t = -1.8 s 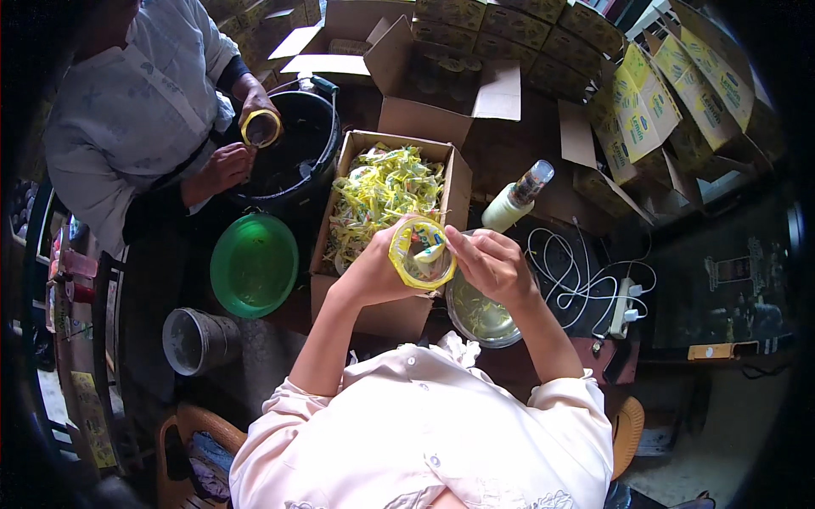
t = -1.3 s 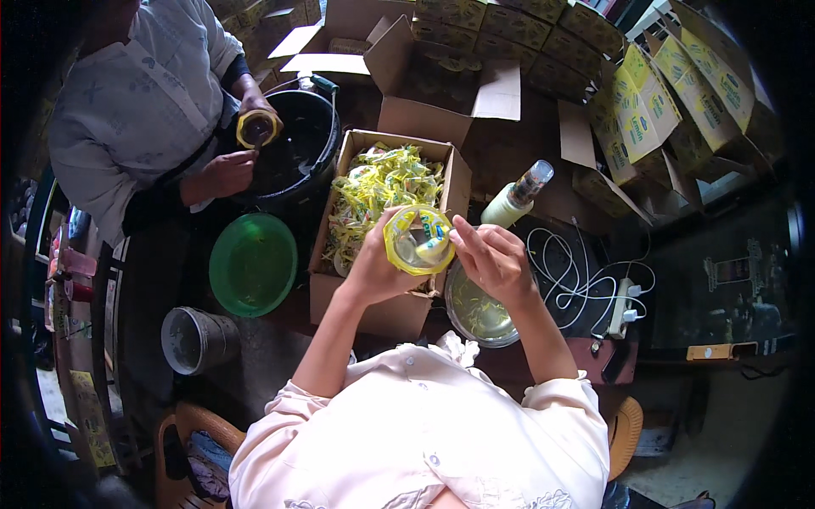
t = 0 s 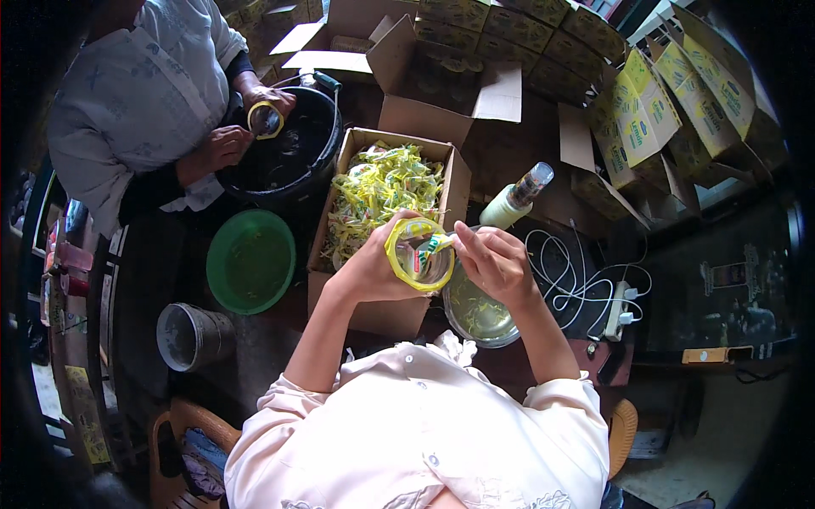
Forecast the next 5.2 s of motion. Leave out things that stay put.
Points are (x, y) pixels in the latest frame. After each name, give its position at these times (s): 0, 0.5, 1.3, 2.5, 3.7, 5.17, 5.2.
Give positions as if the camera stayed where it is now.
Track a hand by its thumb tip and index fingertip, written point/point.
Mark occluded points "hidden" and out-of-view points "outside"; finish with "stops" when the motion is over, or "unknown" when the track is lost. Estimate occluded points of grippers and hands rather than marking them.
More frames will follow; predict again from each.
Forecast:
clear plastic cup with yellow rim: (420, 255) (425, 265) (422, 253) (418, 265) (350, 261) (374, 241) (376, 241)
small knife: (456, 234) (468, 231) (459, 235) (460, 238) (426, 217) (423, 249) (424, 249)
printed film lid: (428, 249) (435, 254) (435, 253) (434, 264) (409, 214) hidden hidden
left hand: (432, 287)/(431, 223) (434, 304)/(444, 238) (435, 282)/(424, 224) (420, 307)/(439, 250) (359, 301)/(369, 244) (401, 279)/(356, 214) (402, 279)/(356, 215)
right hand: (459, 244)/(457, 222) (458, 252)/(453, 229) (462, 244)/(456, 220) (451, 259)/(444, 236) (433, 223)/(417, 184) (420, 258)/(430, 252) (418, 258)/(428, 252)

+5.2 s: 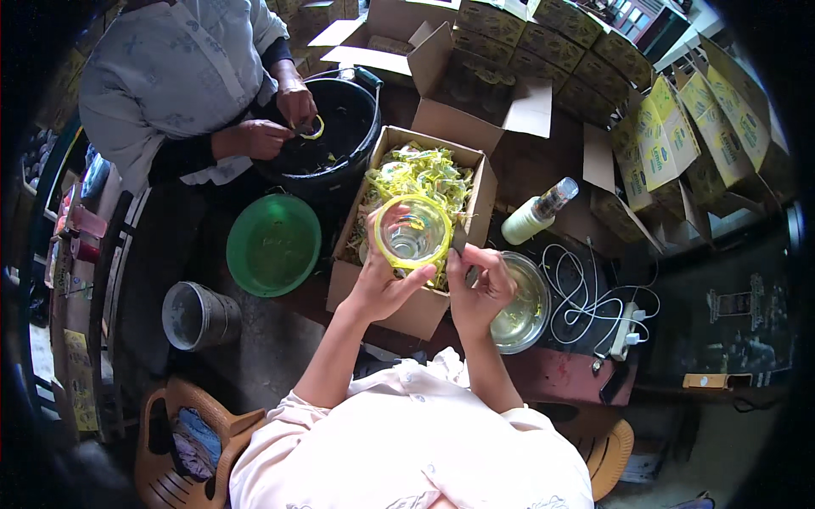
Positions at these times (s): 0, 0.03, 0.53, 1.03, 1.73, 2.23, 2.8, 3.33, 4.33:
clear plastic cup with yellow rim: (413, 233) (414, 233) (421, 241) (415, 249) (419, 266) (424, 265) (436, 257) (427, 244) (422, 252)
small knife: (458, 246) (459, 245) (461, 251) (455, 242) (455, 250) (461, 249) (472, 234) (469, 240) (471, 243)
left hand: (434, 272)/(398, 205) (436, 272)/(397, 206) (448, 275)/(398, 215) (436, 284)/(400, 218) (436, 306)/(410, 233) (444, 304)/(430, 237) (445, 295)/(436, 222) (440, 283)/(421, 205) (447, 287)/(427, 218)
right hand: (454, 254)/(465, 248) (452, 254)/(464, 248) (454, 256)/(462, 246) (454, 254)/(459, 243) (456, 261)/(459, 250) (459, 259)/(463, 248) (470, 248)/(477, 240) (465, 246)/(471, 235) (469, 253)/(477, 247)

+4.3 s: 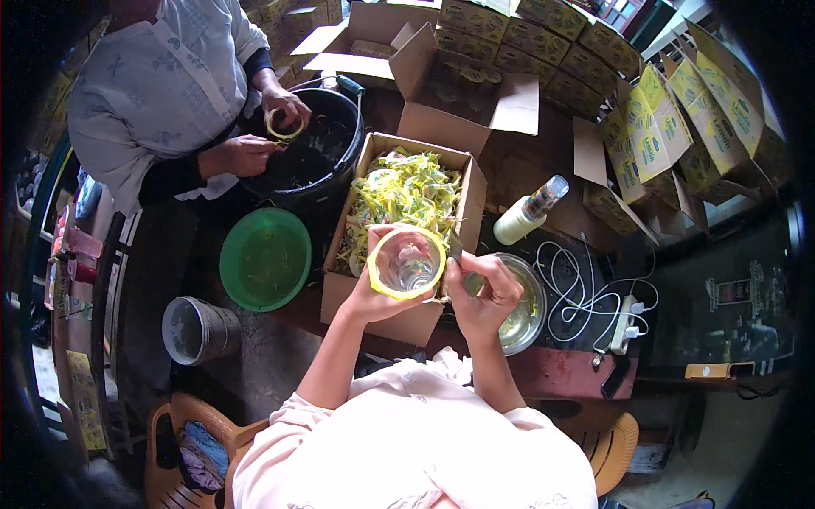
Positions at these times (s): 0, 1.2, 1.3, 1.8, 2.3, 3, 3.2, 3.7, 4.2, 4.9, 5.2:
clear plastic cup with yellow rim: (407, 263) (411, 264) (411, 264) (414, 264) (415, 260) (420, 236) (423, 237) (418, 240) (384, 242) (394, 233) (401, 233)
small knife: (456, 252) (460, 261) (455, 263) (458, 260) (458, 243) (467, 233) (465, 234) (479, 229) (434, 238) (442, 242) (447, 246)
left hand: (434, 298)/(411, 229) (433, 299)/(408, 230) (434, 301)/(409, 230) (434, 300)/(413, 229) (431, 297)/(425, 234) (443, 269)/(425, 214) (442, 273)/(430, 218) (433, 269)/(422, 212) (369, 256)/(379, 202) (422, 265)/(394, 201) (428, 267)/(398, 203)
right hand: (455, 263)/(462, 256) (459, 269)/(467, 266) (453, 270)/(460, 267) (455, 267)/(463, 260) (457, 256)/(463, 248) (466, 241)/(473, 238) (463, 243)/(472, 238) (474, 245)/(483, 240) (435, 247)/(426, 212) (451, 247)/(453, 242) (447, 251)/(451, 244)

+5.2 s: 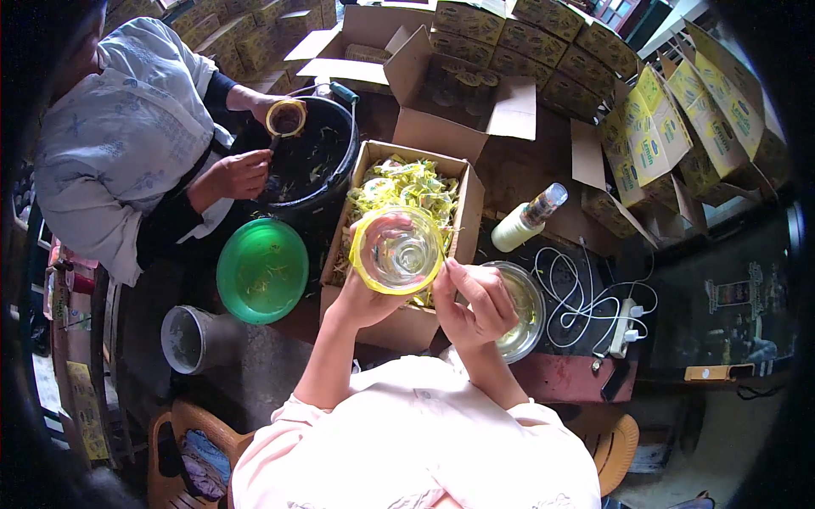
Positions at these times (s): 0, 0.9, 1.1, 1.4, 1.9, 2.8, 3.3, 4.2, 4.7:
clear plastic cup with yellow rim: (397, 251) (413, 249) (419, 257) (418, 253) (411, 245) (413, 246) (408, 246) (404, 252) (411, 259)
small knife: (444, 265) (462, 245) (466, 241) (467, 243) (468, 241) (459, 239) (454, 240) (452, 245) (457, 247)
left hand: (426, 283)/(394, 220) (428, 285)/(412, 221) (430, 290)/(419, 226) (427, 288)/(417, 226) (426, 280)/(415, 218) (423, 282)/(413, 226) (417, 284)/(413, 232) (427, 288)/(410, 227) (429, 295)/(424, 239)
right hand: (445, 269)/(448, 264) (459, 255)/(464, 245) (461, 251)/(468, 239) (465, 254)/(473, 243) (466, 253)/(474, 240) (454, 256)/(460, 240) (448, 253)/(455, 239) (450, 262)/(457, 248) (455, 266)/(463, 252)

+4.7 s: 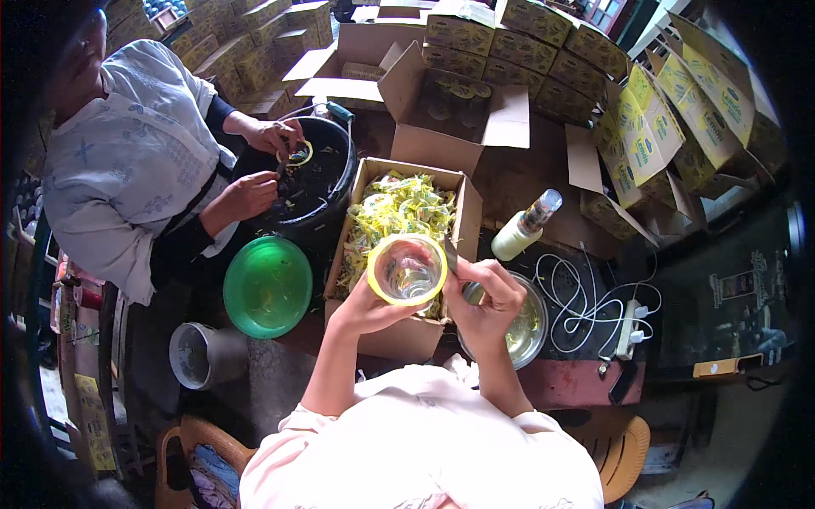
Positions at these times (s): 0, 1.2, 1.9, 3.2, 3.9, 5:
left hand: (426, 303)/(419, 249) (427, 305)/(402, 246) (426, 292)/(405, 233) (419, 314)/(409, 254) (427, 317)/(422, 257) (429, 309)/(412, 244)

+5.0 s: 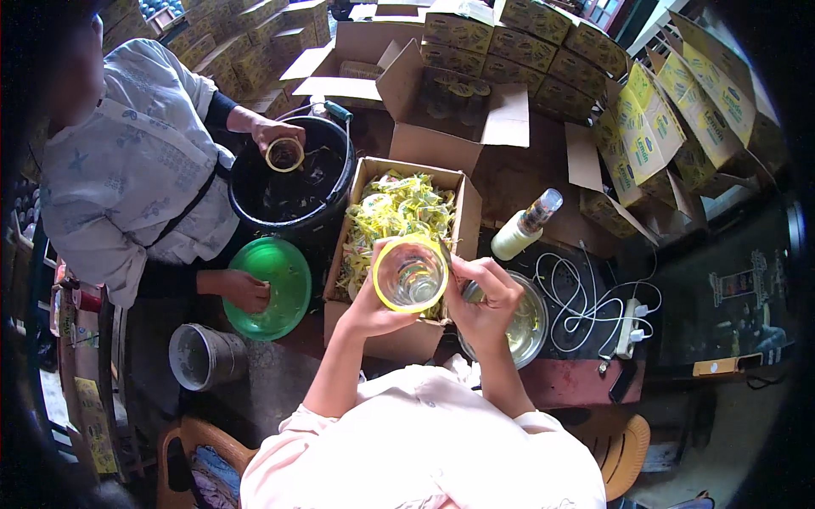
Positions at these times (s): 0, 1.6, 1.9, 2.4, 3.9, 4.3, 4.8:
clear plastic cup with yellow rim: (410, 274) (408, 306) (407, 303) (407, 290) (391, 292) (399, 289) (409, 285)
small knife: (446, 252) (444, 294) (447, 293) (446, 283) (424, 277) (434, 276) (444, 263)
left hand: (430, 313)/(412, 246) (423, 342)/(412, 279) (423, 342)/(412, 276) (418, 329)/(404, 255) (404, 322)/(396, 265) (420, 320)/(397, 254) (426, 322)/(418, 258)
right hand: (446, 272)/(451, 260) (449, 310)/(451, 298) (450, 307)/(452, 295) (447, 298)/(449, 283) (430, 293)/(430, 281) (437, 294)/(437, 285) (445, 283)/(448, 272)

